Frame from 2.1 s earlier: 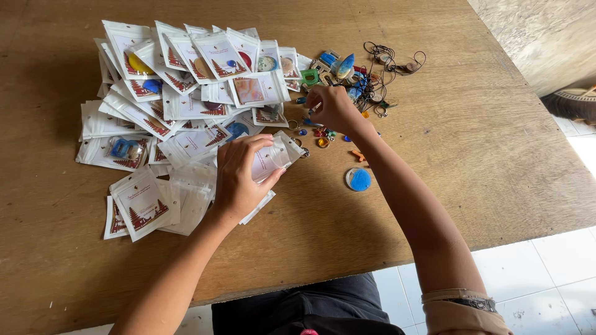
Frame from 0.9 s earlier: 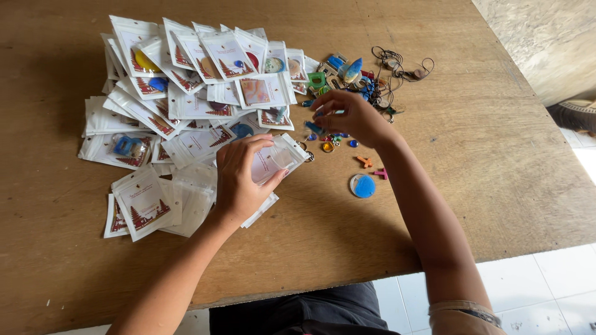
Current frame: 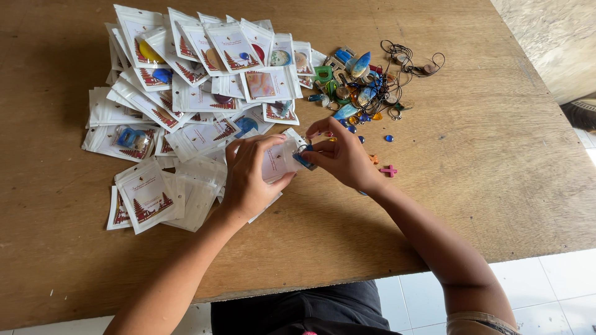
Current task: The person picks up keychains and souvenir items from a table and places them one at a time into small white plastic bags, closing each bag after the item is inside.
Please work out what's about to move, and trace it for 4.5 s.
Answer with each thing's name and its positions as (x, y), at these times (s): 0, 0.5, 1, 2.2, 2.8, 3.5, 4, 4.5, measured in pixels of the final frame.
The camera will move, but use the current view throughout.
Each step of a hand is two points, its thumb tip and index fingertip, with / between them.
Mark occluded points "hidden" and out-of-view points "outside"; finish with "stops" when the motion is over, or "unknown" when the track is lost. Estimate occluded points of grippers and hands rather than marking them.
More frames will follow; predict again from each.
white plastic zip bag with printed card: (279, 159) (277, 159) (279, 162) (286, 166) (291, 161) (292, 157) (296, 148) (301, 171)
small blue keychain: (304, 158) (292, 157) (289, 160) (271, 173) (275, 177) (285, 166) (289, 166) (311, 187)
left hand: (293, 172)/(281, 141) (291, 170)/(281, 140) (296, 171)/(285, 144) (304, 177)/(287, 149) (307, 178)/(289, 142) (286, 157)/(281, 143) (285, 158)/(279, 148) (294, 160)/(289, 154)
right hand: (304, 155)/(309, 136) (297, 162)/(299, 151) (297, 160)/(304, 150) (313, 177)/(285, 166) (294, 169)/(291, 164) (307, 166)/(290, 159) (311, 142)/(318, 135) (298, 155)/(306, 151)

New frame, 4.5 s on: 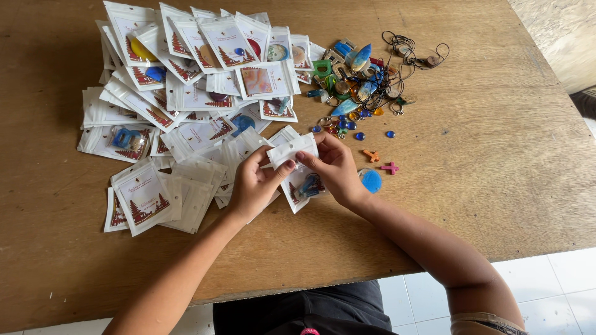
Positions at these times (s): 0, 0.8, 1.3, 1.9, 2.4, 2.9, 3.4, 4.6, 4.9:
white plastic zip bag with printed card: (298, 171) (296, 173) (297, 174) (297, 168) (297, 169) (287, 159) (119, 98) (101, 138) (101, 138)
small blue keychain: (308, 187) (302, 188) (303, 190) (304, 184) (304, 186) (294, 175) (151, 111) (121, 138) (121, 138)
white plastic zip bag with printed card: (244, 149) (244, 149) (244, 149) (244, 149) (244, 149) (244, 149) (244, 149) (257, 155) (259, 152)
left hand: (290, 160)/(286, 154) (275, 145)/(282, 158) (272, 144)/(278, 154) (285, 156)/(283, 148) (282, 158)/(267, 133) (271, 148)/(260, 160) (126, 112)/(94, 95) (266, 171)/(248, 129) (271, 166)/(255, 119)
right hand: (294, 155)/(303, 150) (311, 141)/(307, 154) (314, 143)/(312, 156) (299, 149)/(299, 164) (311, 145)/(298, 162) (301, 150)/(293, 160) (317, 146)/(297, 156) stops

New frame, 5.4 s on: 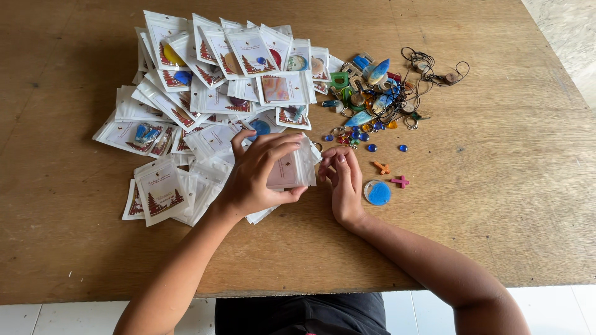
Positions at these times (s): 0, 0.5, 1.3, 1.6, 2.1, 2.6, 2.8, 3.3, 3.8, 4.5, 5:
brown round pendant on black cord: (357, 99) (357, 99) (357, 99) (357, 99) (357, 99) (354, 108) (341, 119) (341, 126) (368, 106) (402, 103) (357, 167)
left hand: (303, 184)/(302, 147) (297, 179)/(291, 139) (304, 191)/(301, 152) (308, 191)/(303, 152) (303, 178)/(288, 140) (301, 176)/(282, 139) stops
right hand: (342, 157)/(325, 157) (325, 161)/(312, 160) (317, 184)/(302, 173) (316, 185)/(291, 167) (334, 140)/(322, 134) (353, 119)/(351, 105) (342, 130)/(339, 110) (338, 138)/(340, 116) (363, 111)/(360, 97) (390, 114)/(388, 88) (350, 175)/(353, 156)

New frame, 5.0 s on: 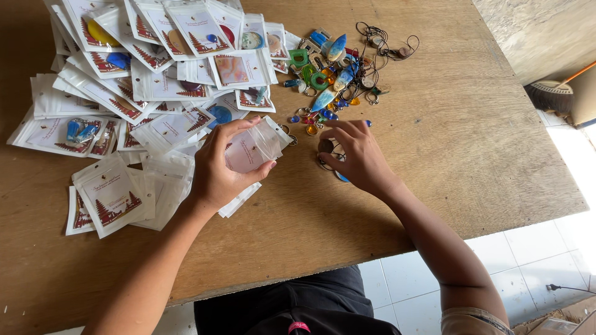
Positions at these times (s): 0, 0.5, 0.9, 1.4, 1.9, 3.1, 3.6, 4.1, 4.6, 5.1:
white plastic zip bag with printed card: (254, 147) (256, 146) (260, 155) (256, 155) (251, 150) (260, 159) (249, 146) (252, 146) (253, 152) (252, 156)
brown round pendant on black cord: (326, 146) (325, 150) (322, 148) (276, 150) (261, 148) (241, 167) (228, 157) (234, 157) (236, 160) (238, 162)
left hand: (272, 163)/(250, 124) (273, 163)/(253, 124) (279, 167)/(263, 132) (271, 168)/(258, 133) (270, 165)/(252, 130) (279, 172)/(268, 140) (270, 157)/(245, 125) (267, 159)/(248, 125) (275, 164)/(257, 133) (280, 171)/(261, 137)
right hand: (321, 155)/(322, 136) (323, 159)/(317, 142) (320, 159)/(315, 136) (285, 154)/(281, 130) (273, 144)/(272, 140) (293, 169)/(260, 161) (274, 153)/(266, 123) (283, 137)/(279, 126) (271, 148)/(270, 144) (276, 167)/(274, 171)

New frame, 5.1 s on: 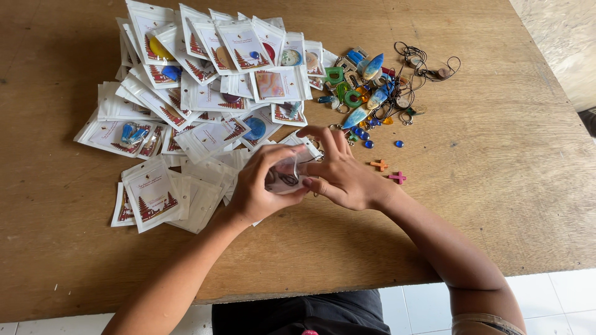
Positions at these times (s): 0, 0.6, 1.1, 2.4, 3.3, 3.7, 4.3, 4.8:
white plastic zip bag with printed card: (284, 170) (282, 160) (285, 161) (278, 159) (286, 168) stops
brown round pendant on black cord: (271, 176) (263, 169) (267, 169) (258, 166) (269, 174) (264, 171) stops
left hand: (310, 186)/(295, 153) (300, 172)/(279, 141) (299, 174)/(285, 144) (294, 168)/(271, 142) (307, 182)/(292, 154) (300, 176)/(280, 148) (306, 181)/(289, 153) (303, 179)/(283, 150)
right hand: (306, 182)/(303, 185) (305, 182)/(302, 124) (310, 155)/(304, 148) (313, 165)/(295, 153) (308, 185)/(291, 178) (315, 172)/(292, 153) (306, 188)/(295, 179) (324, 176)/(297, 159)

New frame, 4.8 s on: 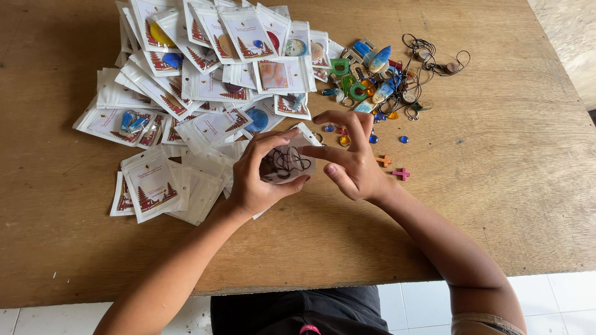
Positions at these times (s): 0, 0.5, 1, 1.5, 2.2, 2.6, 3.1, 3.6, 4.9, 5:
white plastic zip bag with printed card: (287, 158) (290, 163) (288, 161) (284, 155) (308, 161) (313, 162) (318, 151) (316, 145) (312, 175) (310, 174)
brown round pendant on black cord: (267, 166) (272, 171) (269, 168) (264, 165) (310, 179) (316, 179) (319, 170) (315, 167) (316, 193) (315, 193)
left hand: (307, 172)/(287, 143) (313, 179)/(296, 148) (309, 173)/(292, 146) (308, 168)/(281, 141) (296, 148)/(289, 142) (304, 152)/(296, 143) (320, 177)/(310, 160) (311, 166)/(304, 155) (294, 155)/(299, 151) (294, 152)/(298, 154)
right hand: (330, 170)/(301, 152) (318, 178)/(301, 166) (316, 180)/(294, 176) (301, 166)/(300, 151) (314, 144)/(310, 149) (328, 139)/(321, 156) (331, 128)/(321, 149) (314, 144)/(313, 147) (312, 145)/(316, 161) (320, 142)/(318, 161)

